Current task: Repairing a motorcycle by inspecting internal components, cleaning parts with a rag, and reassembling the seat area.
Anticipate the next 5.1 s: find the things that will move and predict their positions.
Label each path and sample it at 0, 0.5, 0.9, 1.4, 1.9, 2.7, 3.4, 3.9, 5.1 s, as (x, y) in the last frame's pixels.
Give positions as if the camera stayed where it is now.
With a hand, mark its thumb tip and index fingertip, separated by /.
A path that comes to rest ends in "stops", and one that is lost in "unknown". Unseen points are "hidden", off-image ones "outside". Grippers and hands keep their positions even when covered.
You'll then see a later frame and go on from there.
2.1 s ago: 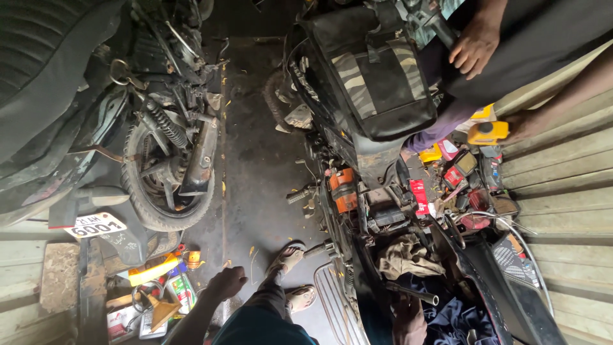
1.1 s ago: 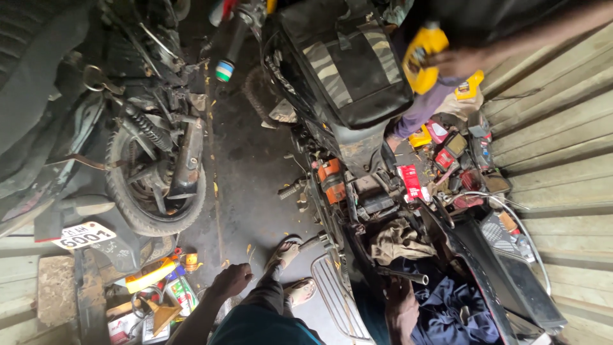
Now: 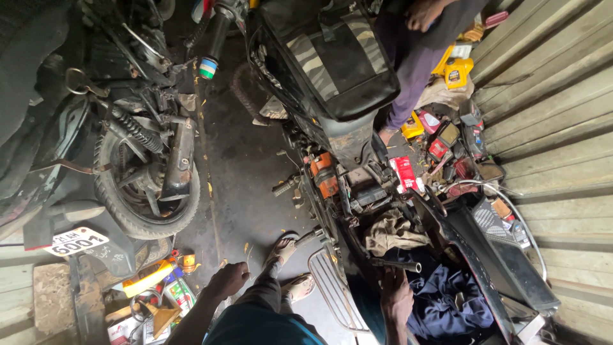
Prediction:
metal T-handle socket wrench: (395, 268) (408, 282) (426, 330) outside (417, 336) (418, 330) (417, 328) (418, 325) (417, 323)
left hand: (249, 273)/(245, 272) (259, 264)/(254, 261) (341, 178)/(343, 170) (344, 169)/(356, 160) (344, 170)/(351, 162) (348, 167)/(361, 157) (339, 167)/(351, 157) (348, 167)/(358, 157) (354, 165)/(364, 154)
right hand: (388, 268)/(390, 267) (403, 280)/(399, 281) (416, 329)/(421, 329) (414, 340)/(419, 323) (413, 325)/(412, 313) (415, 317)/(416, 309) (414, 314)/(414, 305) (416, 313)/(416, 300) (416, 310)/(416, 300)

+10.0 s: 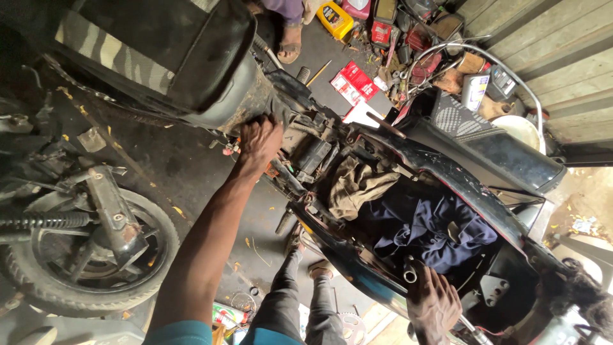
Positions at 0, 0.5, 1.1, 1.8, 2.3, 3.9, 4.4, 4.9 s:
metal T-handle socket wrench: (427, 290) (426, 288) (427, 288) (427, 286) (423, 284) hidden hidden (479, 281)
left hand: (271, 133)/(273, 109) (276, 133)/(275, 115) (271, 133)/(275, 111) (271, 126)/(272, 107) (279, 121)/(274, 120) (421, 236)/(425, 242) (399, 223)/(390, 223) (360, 196)/(350, 182)

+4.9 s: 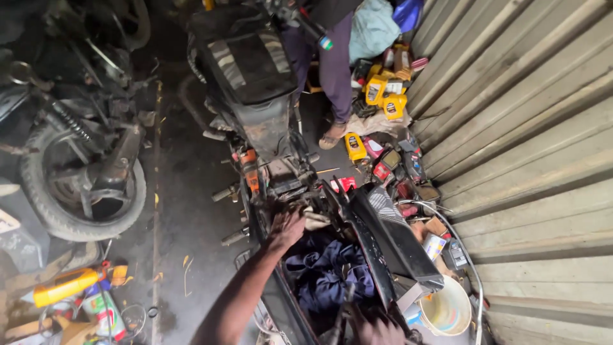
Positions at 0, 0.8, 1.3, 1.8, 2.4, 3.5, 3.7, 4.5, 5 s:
metal T-handle socket wrench: (345, 311) (344, 306) (358, 313) (372, 320) stops
beige rag: (306, 217) (338, 283) outside outside outside outside outside outside outside
left hand: (301, 223)/(300, 212) (354, 274)/(353, 254) outside outside outside outside outside outside outside
right hand: (361, 337)/(356, 319) (353, 302)/(354, 296) (360, 344)/(344, 322) outside outside outside outside outside outside

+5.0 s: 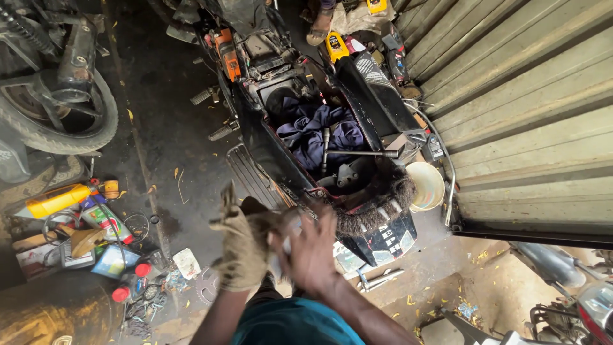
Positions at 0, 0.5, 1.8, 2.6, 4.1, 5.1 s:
beige rag: (244, 244) (256, 275) (252, 251) (292, 268) (279, 270) (275, 260)
left hand: (195, 249)/(226, 205) (264, 225)/(259, 207) (291, 227)/(290, 206) (304, 221)/(314, 204) (304, 235)/(311, 213) (311, 230)/(306, 204)
right hand: (270, 246)/(274, 225) (258, 246)/(237, 231) (281, 254)/(282, 210) (272, 225)/(301, 178) (283, 209)/(303, 169) (287, 209)/(305, 170)

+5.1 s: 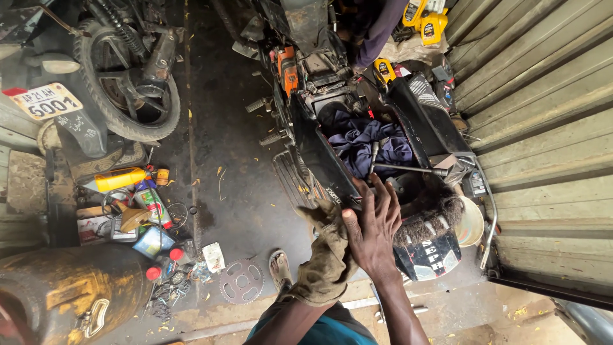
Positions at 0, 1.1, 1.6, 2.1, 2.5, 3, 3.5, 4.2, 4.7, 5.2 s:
beige rag: (324, 259) (334, 258) (334, 262) (332, 262) (333, 262) (326, 267) (332, 251) (316, 231) (318, 238) (383, 229)
left hand: (361, 235)/(357, 211) (366, 240)/(359, 216) (361, 253)/(353, 232) (342, 239)/(343, 226) (340, 239)/(340, 229) (349, 244)/(347, 222) (348, 249)/(346, 222) (318, 235)/(329, 220) (312, 242)/(335, 230) (319, 237)/(330, 232)
right hand: (343, 211)/(360, 179) (354, 211)/(365, 184) (354, 212)/(363, 186) (350, 212)/(359, 187) (349, 214)/(356, 189) (350, 217)/(355, 196) (353, 227)/(356, 196) (349, 265)/(342, 253) (344, 249)/(345, 242) (413, 229)/(397, 212)

